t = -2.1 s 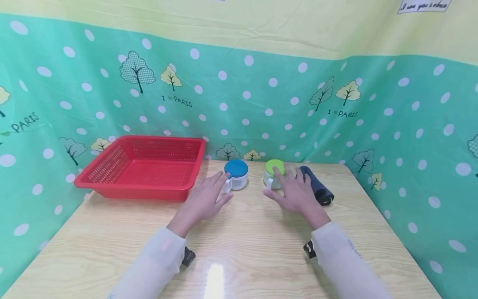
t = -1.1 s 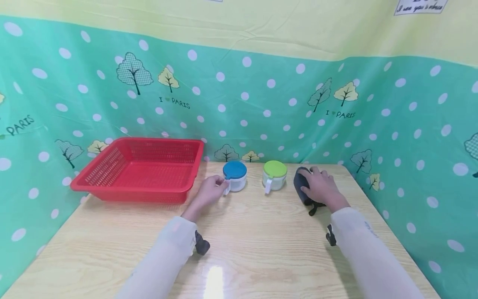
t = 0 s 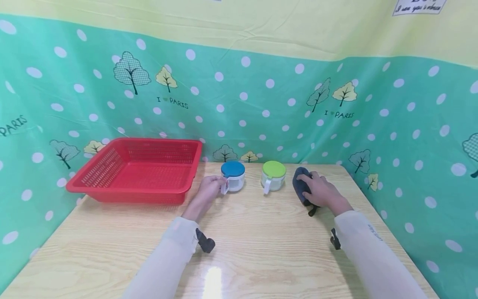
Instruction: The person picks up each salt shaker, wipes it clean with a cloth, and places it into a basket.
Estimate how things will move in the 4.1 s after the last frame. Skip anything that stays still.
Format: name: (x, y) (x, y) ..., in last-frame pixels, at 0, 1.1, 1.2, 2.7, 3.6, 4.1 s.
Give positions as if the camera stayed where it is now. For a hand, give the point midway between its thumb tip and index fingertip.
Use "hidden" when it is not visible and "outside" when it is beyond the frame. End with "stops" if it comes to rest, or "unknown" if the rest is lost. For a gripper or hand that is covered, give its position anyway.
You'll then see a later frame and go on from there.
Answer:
dark blue-gray cloth: (303, 187) (303, 173) (301, 170) (260, 162) (259, 166) (258, 168)
left hand: (223, 182) (219, 178) (219, 177) (221, 178) (217, 176) (216, 175)
right hand: (299, 186) (304, 175) (302, 173) (262, 168) (260, 174) (261, 180)

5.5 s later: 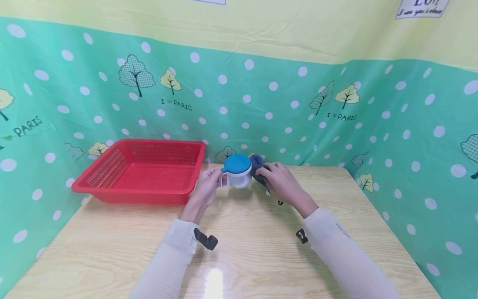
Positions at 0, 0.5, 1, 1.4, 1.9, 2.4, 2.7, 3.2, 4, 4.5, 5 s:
dark blue-gray cloth: (259, 169) (257, 173) (249, 184) (252, 181) (259, 169) (260, 170) (259, 175) (249, 185) (241, 194) (245, 186) (243, 196)
right hand: (258, 178) (258, 185) (250, 197) (253, 190) (260, 178) (261, 179) (260, 186) (250, 197) (245, 197) (250, 190) (247, 200)

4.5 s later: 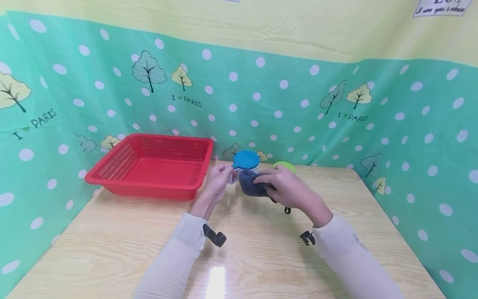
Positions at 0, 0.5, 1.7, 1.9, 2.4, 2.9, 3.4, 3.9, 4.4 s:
dark blue-gray cloth: (252, 184) (250, 194) (260, 185) (255, 187) (261, 178) (254, 182) (254, 178) (251, 180) (247, 183)
left hand: (231, 171) (230, 170) (228, 169) (228, 168) (226, 167) (225, 166) stops
right hand: (257, 187) (254, 198) (261, 190) (256, 193) (262, 183) (253, 188) (254, 183) (251, 186) (248, 187)

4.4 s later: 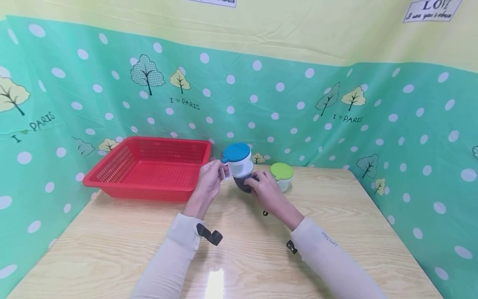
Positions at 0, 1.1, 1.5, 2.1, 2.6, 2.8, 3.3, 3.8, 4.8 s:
salt shaker with blue lid: (238, 159) (239, 162) (240, 163) (243, 166) (244, 168) (244, 168) (247, 170) (249, 174) (249, 177)
dark blue-gray cloth: (245, 184) (261, 164) (260, 159) (262, 158) (264, 162) (264, 162) (263, 156) stops
left hand: (221, 166) (220, 167) (221, 169) (221, 171) (222, 172) (222, 172) (223, 173) (226, 174) (228, 177)
right hand: (246, 188) (262, 168) (263, 164) (265, 166) (267, 170) (267, 170) (269, 165) stops

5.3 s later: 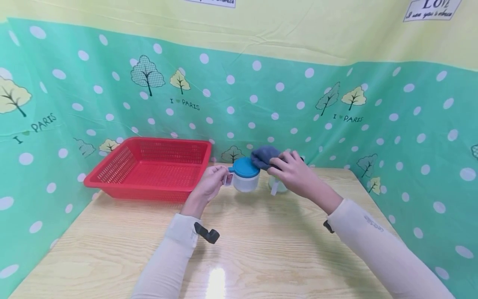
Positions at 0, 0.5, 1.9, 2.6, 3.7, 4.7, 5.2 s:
dark blue-gray cloth: (265, 158) (264, 161) (258, 159) (259, 168) (256, 165) (252, 155) (264, 160)
right hand: (270, 173) (270, 175) (261, 175) (263, 186) (259, 186) (256, 168) (266, 169)

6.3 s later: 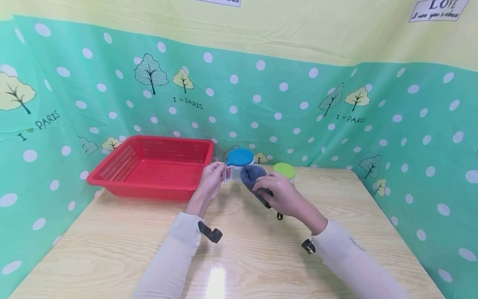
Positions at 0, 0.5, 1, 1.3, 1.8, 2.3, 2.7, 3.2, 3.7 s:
dark blue-gray cloth: (255, 180) (250, 185) (246, 193) (246, 189) (260, 178) (250, 184) (262, 175) stops
right hand: (254, 193) (249, 198) (251, 199) (252, 194) (261, 182) (253, 188) (262, 181) (262, 185) (266, 186)

